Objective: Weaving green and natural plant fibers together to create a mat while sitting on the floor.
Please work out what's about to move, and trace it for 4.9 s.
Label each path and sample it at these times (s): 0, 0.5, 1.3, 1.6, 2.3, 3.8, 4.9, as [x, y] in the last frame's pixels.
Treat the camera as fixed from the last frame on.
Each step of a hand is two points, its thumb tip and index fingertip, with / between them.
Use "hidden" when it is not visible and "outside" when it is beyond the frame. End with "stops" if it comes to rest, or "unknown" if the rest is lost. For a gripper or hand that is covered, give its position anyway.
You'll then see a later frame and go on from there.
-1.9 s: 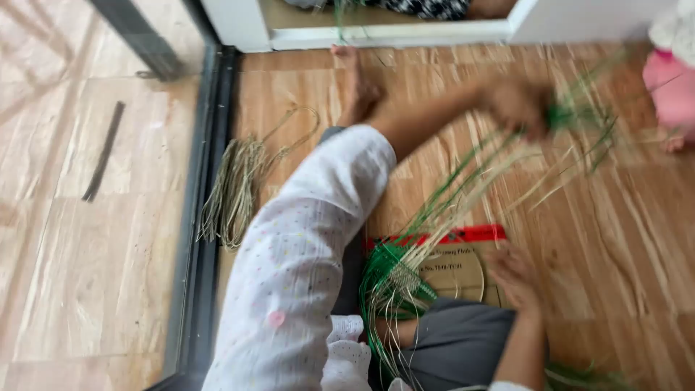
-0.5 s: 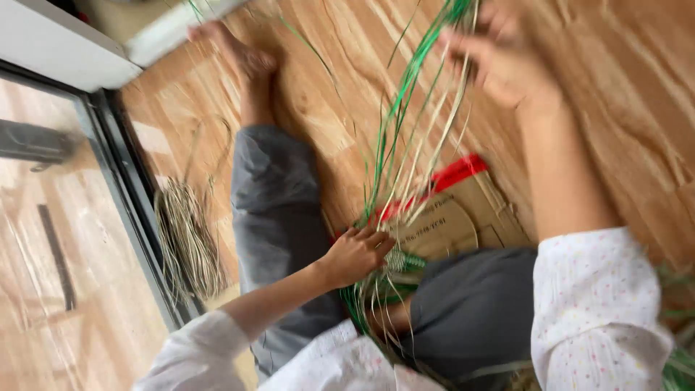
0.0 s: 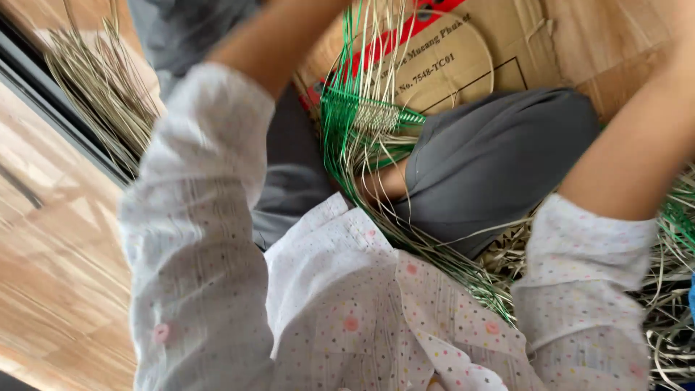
green and natural fiber weaving: [368, 126] [365, 110] [356, 121] [360, 129] [370, 133] [371, 128] [363, 134]

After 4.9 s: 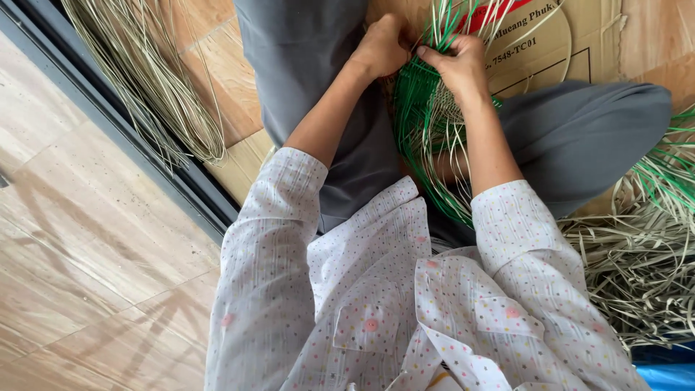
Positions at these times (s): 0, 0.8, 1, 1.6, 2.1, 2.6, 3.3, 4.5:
left hand: [406, 50]/[403, 48] [407, 59]/[413, 47] [405, 59]/[413, 49] [409, 59]/[417, 48] [404, 54]/[410, 40] [405, 55]/[406, 39] [414, 49]/[413, 45] [408, 66]/[411, 41]
right hand: [416, 50]/[420, 42] [423, 61]/[417, 53] [415, 47]/[418, 43] [414, 57]/[414, 59] [417, 72]/[419, 72] [412, 78]/[407, 87] [407, 99]/[410, 98] [427, 48]/[426, 59]

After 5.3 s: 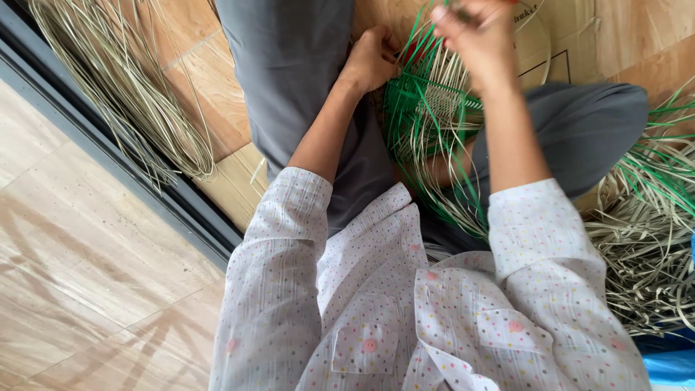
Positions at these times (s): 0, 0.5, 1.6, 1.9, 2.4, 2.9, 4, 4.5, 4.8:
right hand: [434, 14]/[436, 20] [384, 108]/[384, 113] [402, 104]/[398, 105] [404, 95]/[397, 91] [404, 83]/[406, 86] [425, 39]/[421, 47] [389, 101]/[392, 105] [404, 98]/[399, 90] [399, 94]/[397, 100]

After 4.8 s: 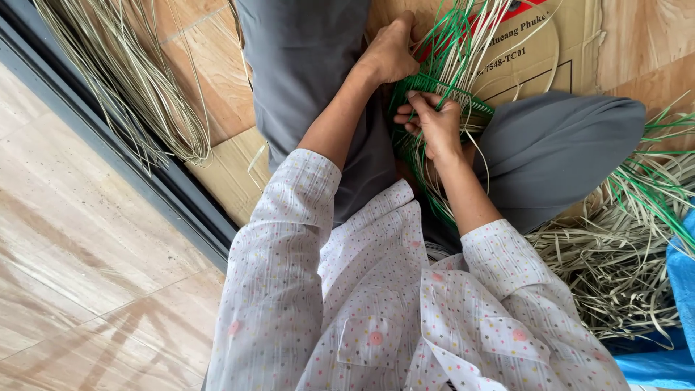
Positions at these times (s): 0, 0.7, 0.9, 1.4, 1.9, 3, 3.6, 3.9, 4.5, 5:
green and natural fiber weaving: [441, 96] [436, 104] [431, 105] [437, 100] [441, 97] [432, 102] [429, 109] [429, 107] [437, 98] [439, 99]
left hand: [407, 67]/[412, 42] [410, 69]/[411, 36] [414, 67]/[412, 31] [410, 67]/[412, 38] [410, 65]/[412, 41] [413, 77]/[418, 38] [416, 69]/[416, 38] [417, 70]/[410, 40] [420, 75]/[410, 48] [413, 68]/[411, 46]
right hand: [409, 91]/[406, 98] [439, 56]/[440, 52] [426, 64]/[426, 61] [444, 41]/[450, 44] [403, 99]/[406, 103] [442, 46]/[441, 51] [429, 67]/[428, 66] [426, 62]/[431, 63] [411, 97]/[413, 99] [421, 97]/[418, 94]

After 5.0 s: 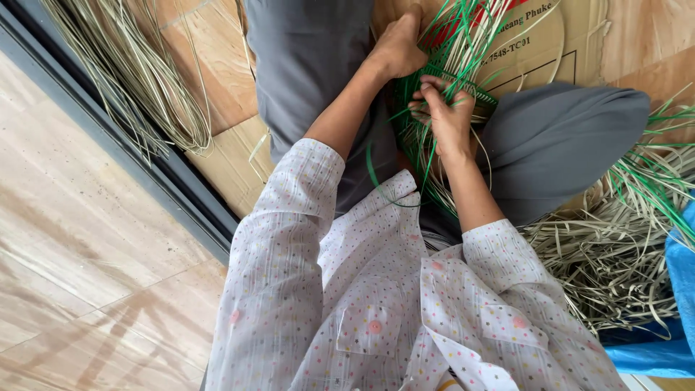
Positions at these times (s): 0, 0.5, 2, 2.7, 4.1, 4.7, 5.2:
left hand: [417, 56]/[415, 33] [421, 63]/[413, 33] [419, 53]/[415, 30] [422, 53]/[419, 27] [428, 57]/[419, 27] [426, 55]/[417, 30] [428, 65]/[420, 33]
right hand: [425, 85]/[422, 81] [428, 71]/[430, 78] [450, 25]/[459, 27] [422, 90]/[424, 90] [440, 41]/[445, 44] [449, 56]/[450, 62] [426, 101]/[424, 105]

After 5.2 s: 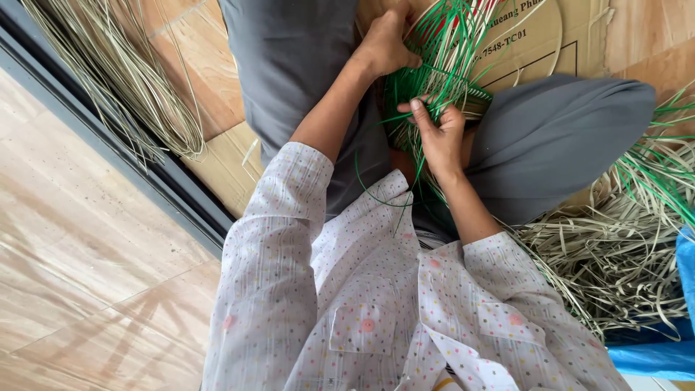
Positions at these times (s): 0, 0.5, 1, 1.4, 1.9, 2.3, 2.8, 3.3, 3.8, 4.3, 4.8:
left hand: [420, 63]/[409, 30] [416, 60]/[407, 27] [419, 64]/[411, 29] [421, 71]/[419, 25] [422, 65]/[416, 27] [421, 57]/[412, 23] [417, 65]/[416, 28] [418, 64]/[419, 25] [418, 67]/[427, 17] [425, 64]/[421, 30] [425, 59]/[424, 25]
right hand: [413, 102]/[412, 106] [427, 82]/[422, 81] [415, 76]/[416, 87] [442, 33]/[442, 34] [433, 48]/[437, 47] [435, 54]/[441, 66] [415, 90]/[413, 93] [419, 82]/[416, 82] [445, 34]/[449, 38] [432, 56]/[432, 54] [429, 58]/[433, 64]

